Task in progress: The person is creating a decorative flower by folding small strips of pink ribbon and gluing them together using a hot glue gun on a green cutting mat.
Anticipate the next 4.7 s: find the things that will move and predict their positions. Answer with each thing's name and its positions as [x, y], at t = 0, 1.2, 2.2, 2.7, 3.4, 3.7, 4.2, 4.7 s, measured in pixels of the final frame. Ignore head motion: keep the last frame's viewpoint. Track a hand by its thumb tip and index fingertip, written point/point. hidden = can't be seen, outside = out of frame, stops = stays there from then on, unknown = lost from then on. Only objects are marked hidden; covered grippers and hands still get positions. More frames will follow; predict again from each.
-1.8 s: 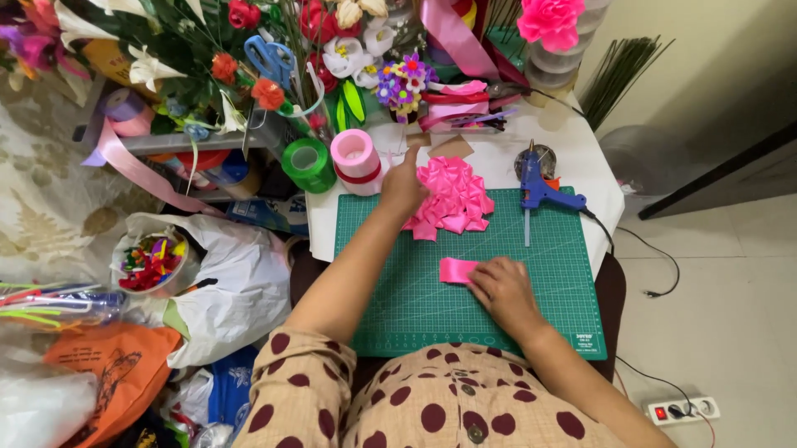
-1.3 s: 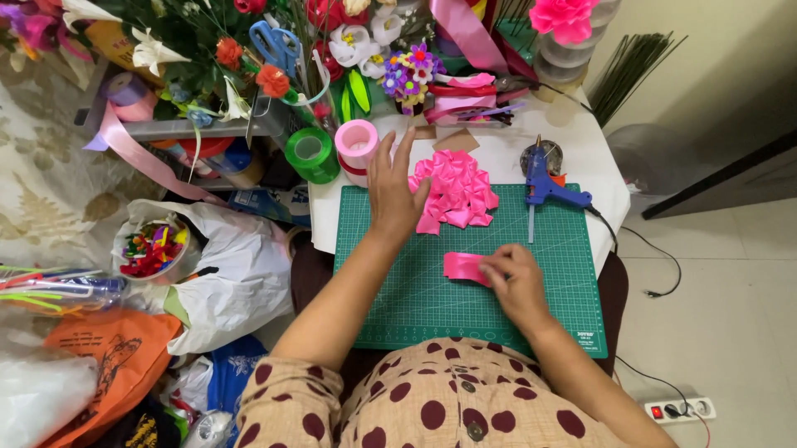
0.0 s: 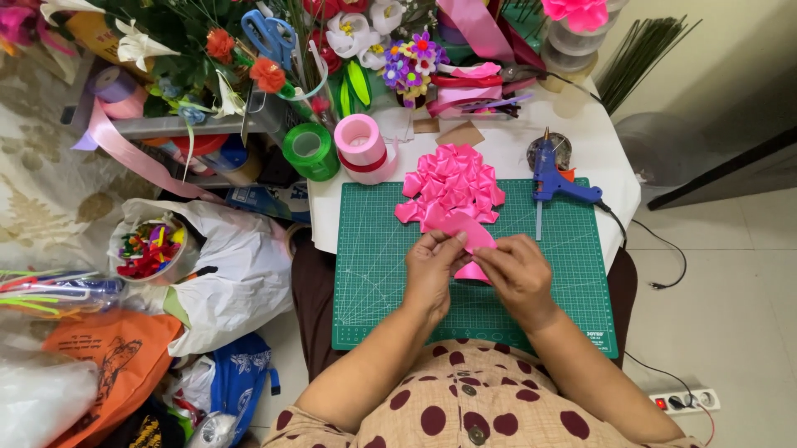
blue hot glue gun: [552, 180] [547, 177] [542, 262] [544, 262] [543, 255] [552, 280] [528, 281] [529, 282]
pink ribbon strip: [467, 233] [452, 230] [463, 256] [468, 261] [468, 263] [450, 237] [440, 233] [442, 234]
left hand: [463, 234]/[457, 236] [452, 231]/[442, 227] [457, 255]/[456, 233] [461, 257]/[461, 233] [461, 257]/[460, 230] [442, 234]/[430, 205] [428, 230]/[415, 208] [431, 231]/[417, 209]
right hand: [475, 253]/[475, 248] [566, 197]/[567, 168] [532, 280]/[533, 280] [536, 275]/[539, 286] [537, 270]/[539, 277] [542, 301]/[544, 281] [525, 300]/[527, 290] [525, 299]/[528, 289]

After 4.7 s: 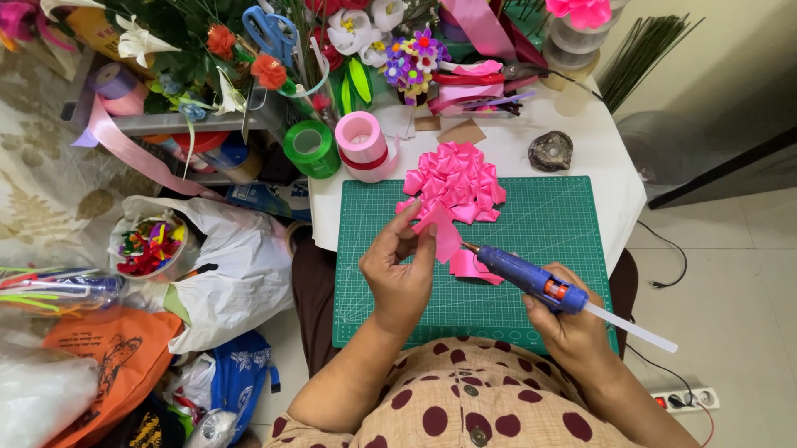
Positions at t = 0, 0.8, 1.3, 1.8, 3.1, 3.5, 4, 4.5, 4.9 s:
blue hot glue gun: [529, 279] [560, 199] [550, 173] [556, 180] stops
pink ribbon strip: [442, 230] [432, 221] [447, 228] [473, 246] [478, 264] stops
left hand: [432, 228]/[417, 205] [419, 220]/[409, 198] [440, 228]/[429, 220] [473, 246]/[463, 236] [467, 252]/[474, 240] [463, 255]/[472, 240] [461, 252]/[474, 240] [460, 256]/[469, 244] [458, 260]/[461, 217]
right hand: [525, 297]/[528, 286] [554, 214]/[566, 193] [564, 193]/[571, 159] [497, 226]/[493, 216] [484, 252]/[474, 247] [481, 255]/[471, 249] [480, 259]/[471, 251] [497, 253]/[468, 254] [485, 254]/[480, 224]

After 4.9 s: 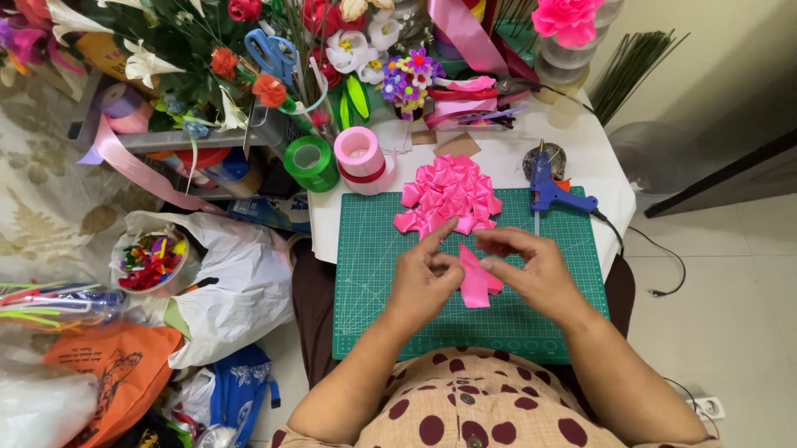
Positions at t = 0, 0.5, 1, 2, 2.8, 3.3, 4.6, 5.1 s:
pink ribbon strip: [473, 277] [474, 280] [473, 276] [467, 246] [476, 261] [476, 266] [463, 274] [466, 268]
left hand: [453, 271]/[456, 228] [459, 274]/[459, 219] [468, 265]/[441, 210] [449, 241]/[421, 213] [460, 260]/[449, 223] [460, 262]/[447, 228] [456, 265]/[441, 225] [459, 254]/[426, 211]
right hand: [479, 264]/[474, 235] [474, 263]/[474, 231] [471, 263]/[471, 228] [501, 262]/[490, 252] [486, 248]/[487, 239] [494, 251]/[480, 243] [481, 274]/[468, 265] [488, 269]/[486, 244]

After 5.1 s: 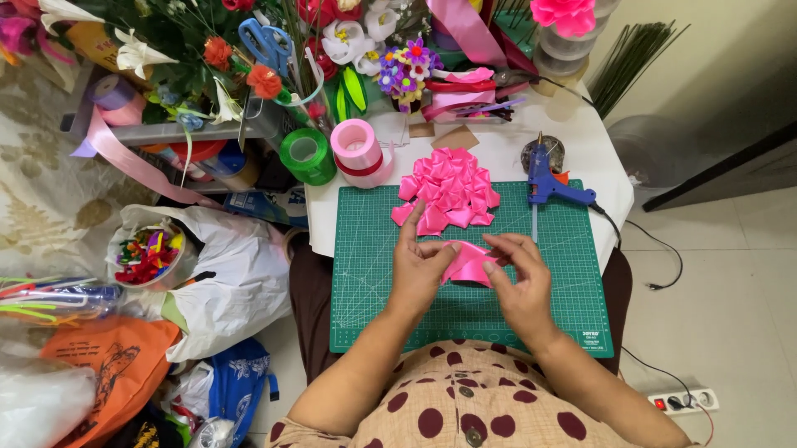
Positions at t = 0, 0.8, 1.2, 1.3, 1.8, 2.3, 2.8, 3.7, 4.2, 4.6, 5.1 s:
blue hot glue gun: [545, 183] [545, 183] [545, 183] [545, 183] [545, 183] [540, 182] [530, 274] [521, 271] [520, 271] [528, 266] [529, 264]
pink ribbon strip: [464, 260] [465, 262] [463, 261] [465, 262] [469, 249] [441, 227] [441, 224] [445, 229] [447, 227] stops
left hand: [457, 246]/[424, 204] [467, 257]/[433, 209] [465, 251]/[429, 210] [466, 253]/[433, 212] [461, 259]/[431, 219] [441, 242]/[411, 206] [438, 239]/[403, 197] [444, 245]/[407, 201] [444, 245]/[409, 201] [441, 242]/[406, 199] [446, 246]/[414, 202]
right hand: [486, 261]/[484, 236] [458, 260]/[463, 265] [468, 261]/[471, 257] [467, 260]/[470, 260] [493, 248]/[485, 238] [556, 202]/[557, 172] [519, 296]/[520, 286] [511, 284]/[515, 293] [511, 284]/[514, 297] [520, 281]/[520, 286] [518, 277]/[521, 289]

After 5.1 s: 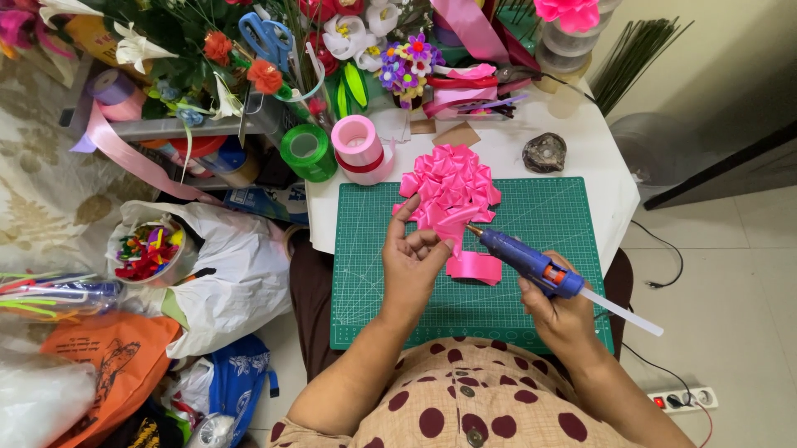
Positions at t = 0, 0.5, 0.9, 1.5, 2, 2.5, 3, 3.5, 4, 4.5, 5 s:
blue hot glue gun: [530, 263] [531, 263] [526, 256] [551, 167] [553, 183] stops
pink ribbon strip: [453, 227] [454, 227] [453, 228] [440, 222] [452, 227] [463, 235] [465, 240] [469, 241] [474, 244] [469, 244] [477, 251]
left hand: [447, 244]/[415, 200] [447, 245]/[416, 200] [445, 244]/[414, 199] [442, 239]/[418, 207] [454, 242]/[429, 208] [457, 248]/[436, 216] [460, 250]/[430, 210] [462, 253]/[432, 209] [464, 256]/[439, 210] [463, 250]/[436, 212] [477, 265]/[456, 217]
right hand: [519, 276]/[522, 287] [522, 277]/[524, 290] [520, 271]/[525, 283] [566, 185]/[568, 159] [475, 256]/[476, 256] [466, 256]/[469, 261] [471, 253]/[476, 254] [470, 253]/[480, 254] [465, 255]/[473, 252] [481, 246]/[477, 248] [482, 248]/[489, 223]

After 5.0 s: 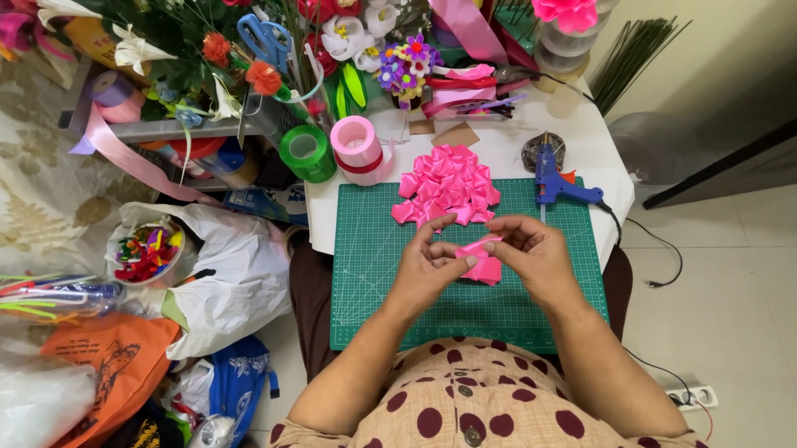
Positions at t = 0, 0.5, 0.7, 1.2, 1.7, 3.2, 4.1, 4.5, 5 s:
pink ribbon strip: [477, 250] [473, 262] [472, 263] [470, 264] [470, 264] [462, 259] [461, 232] [465, 226] [463, 212]
left hand: [477, 264]/[456, 217] [469, 259]/[452, 216] [469, 259]/[452, 215] [467, 255]/[452, 216] [467, 253]/[449, 217] [464, 257]/[443, 211] [462, 244]/[427, 208] [466, 249]/[428, 200] [433, 194]/[404, 169]
right hand: [482, 247]/[489, 223] [483, 250]/[484, 236] [482, 250]/[481, 242] [482, 251]/[477, 241] [480, 254]/[473, 245] [474, 254]/[470, 245] [477, 243]/[475, 241] [477, 238]/[477, 236] [478, 206]/[479, 193]

